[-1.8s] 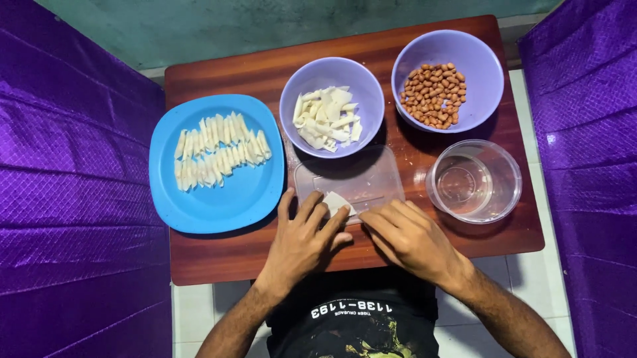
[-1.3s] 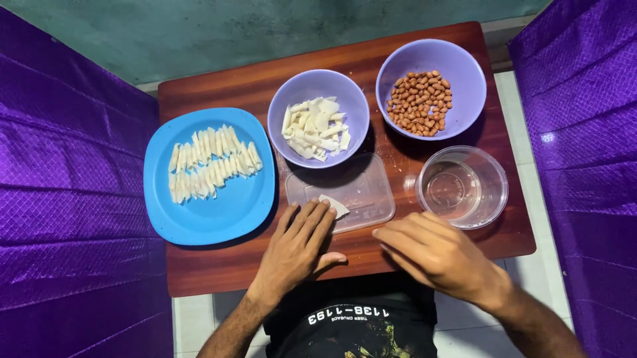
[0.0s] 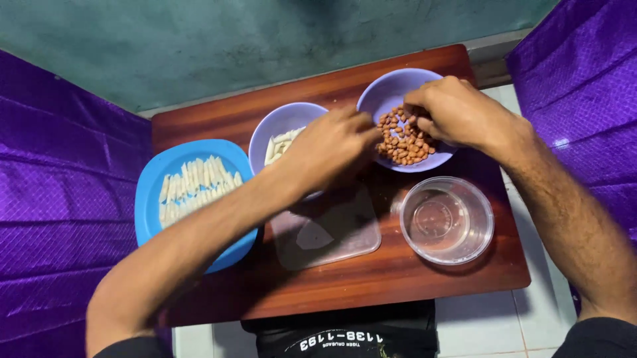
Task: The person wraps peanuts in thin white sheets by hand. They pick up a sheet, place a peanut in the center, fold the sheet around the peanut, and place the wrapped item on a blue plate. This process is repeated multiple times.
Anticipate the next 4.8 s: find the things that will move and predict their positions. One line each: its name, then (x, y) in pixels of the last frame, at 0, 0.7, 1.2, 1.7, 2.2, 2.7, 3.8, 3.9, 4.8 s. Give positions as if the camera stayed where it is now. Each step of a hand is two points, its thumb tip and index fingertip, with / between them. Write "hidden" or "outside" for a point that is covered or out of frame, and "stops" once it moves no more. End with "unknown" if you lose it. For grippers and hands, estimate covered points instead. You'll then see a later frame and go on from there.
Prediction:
left hand: (373, 143)/(378, 136) (396, 115)/(399, 116) (392, 120)/(395, 108) (389, 118)/(392, 109) (386, 115)/(387, 112) (395, 129)/(388, 122) (308, 245)/(310, 243) (309, 246)/(309, 243) (308, 240)/(307, 241)
right hand: (420, 123)/(415, 117) (434, 107)/(424, 99) (427, 117)/(421, 109) (425, 129)/(424, 122) (419, 113)/(416, 110) (409, 102)/(414, 98) (325, 240)/(323, 240) (324, 240)/(323, 240) (321, 240)/(318, 236)

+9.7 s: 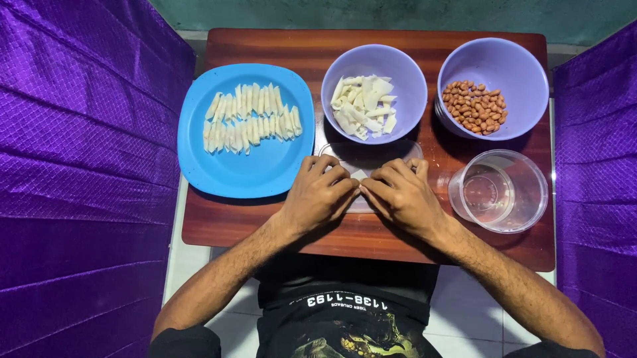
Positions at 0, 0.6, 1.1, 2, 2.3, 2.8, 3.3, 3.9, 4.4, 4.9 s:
thin white wrapper sheet: (359, 176) (360, 175) (360, 174) (360, 174) (361, 176) (361, 197) (366, 208) (382, 213) (397, 222) (396, 224)
left hand: (357, 188)/(355, 186) (355, 188)/(354, 182) (354, 181)/(352, 178) (355, 178)/(353, 175) (356, 180)/(360, 172) (364, 214)/(369, 203) (370, 213)/(374, 208) (384, 218)/(389, 215) (398, 227)/(403, 227) (401, 231)/(398, 232)
right hand: (366, 187)/(366, 186) (366, 183)/(367, 181) (365, 181)/(367, 178) (366, 177)/(367, 174) (364, 177)/(370, 175) (372, 204)/(376, 197) (391, 223)/(397, 212) (443, 221)/(483, 193) (413, 243)/(426, 239) (412, 238)/(412, 235)

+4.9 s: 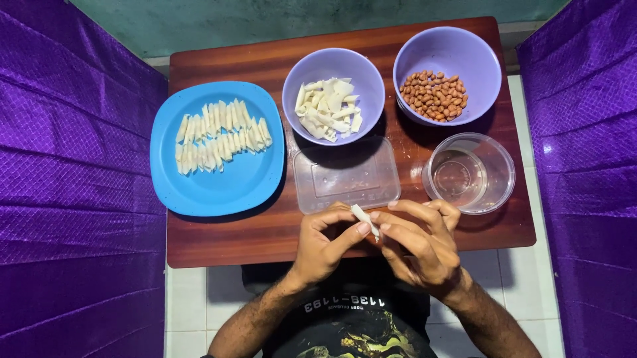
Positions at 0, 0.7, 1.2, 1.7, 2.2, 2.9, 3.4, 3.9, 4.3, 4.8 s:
thin white wrapper sheet: (364, 220) (340, 222) (335, 221) (345, 215) (339, 214) (326, 216) (318, 236) (294, 241) (269, 235) (239, 140)
left hand: (371, 225)/(370, 227) (347, 224)/(345, 228) (341, 223)/(339, 227) (346, 219)/(354, 213) (349, 224)/(355, 216) (338, 224)/(327, 199) (324, 242)/(318, 225) (300, 244)/(294, 232) (268, 242)/(260, 228) (212, 225)/(208, 222)
right hand: (380, 231)/(378, 228) (387, 220)/(395, 208) (474, 167)/(475, 169) (388, 227)/(396, 203) (352, 223)/(352, 215) (340, 221)/(336, 220) (320, 237)/(320, 233) (301, 241)/(300, 235) (280, 236)/(278, 229) (248, 150)/(246, 138)

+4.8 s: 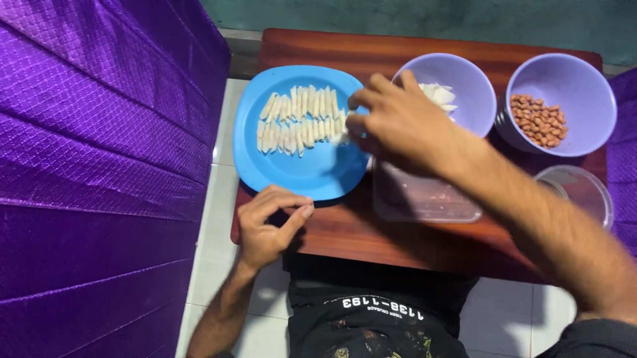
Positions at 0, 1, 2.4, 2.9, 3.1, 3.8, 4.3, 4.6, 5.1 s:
left hand: (312, 206)/(311, 202) (337, 154)/(340, 129) (416, 115)/(415, 120) (404, 108)/(426, 86) (402, 107)/(415, 95) (399, 116)/(411, 106) (393, 128)/(398, 113) (453, 123)/(436, 90) (431, 114)/(445, 87)
right hand: (354, 138)/(355, 127) (363, 107)/(358, 87) (449, 116)/(438, 104) (429, 138)/(427, 131) (417, 145)/(417, 131) (417, 130)/(423, 125) (430, 110)/(433, 101) (449, 106)/(444, 103) (462, 116)/(454, 98)

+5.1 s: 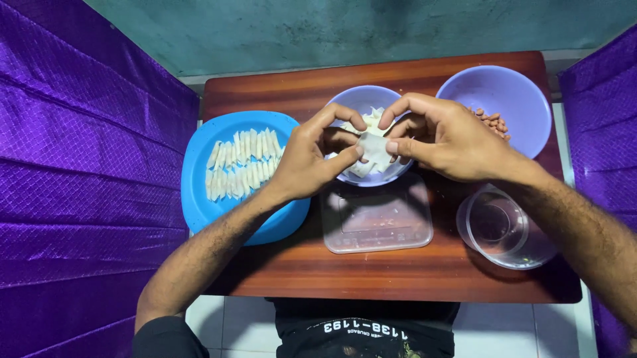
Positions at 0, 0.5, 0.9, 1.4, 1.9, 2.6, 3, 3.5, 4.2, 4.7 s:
thin white wrapper sheet: (374, 151) (380, 208) (379, 242) (382, 238) (376, 241) (379, 249) (379, 256) stops
left hand: (359, 148)/(364, 122) (379, 217)/(371, 180) (373, 242)/(376, 227) (369, 239)/(368, 237) (365, 242)/(365, 242) (371, 243)/(371, 240) (376, 248)/(374, 242) (379, 253)/(379, 249) stops
right hand: (389, 147)/(379, 130) (390, 199)/(382, 181) (391, 234)/(388, 220) (392, 229)/(394, 215) (384, 238)/(386, 223) (376, 258)/(373, 232) (388, 243)/(380, 236) (379, 258)/(384, 245) (377, 257)/(382, 248) (376, 259)/(383, 252)

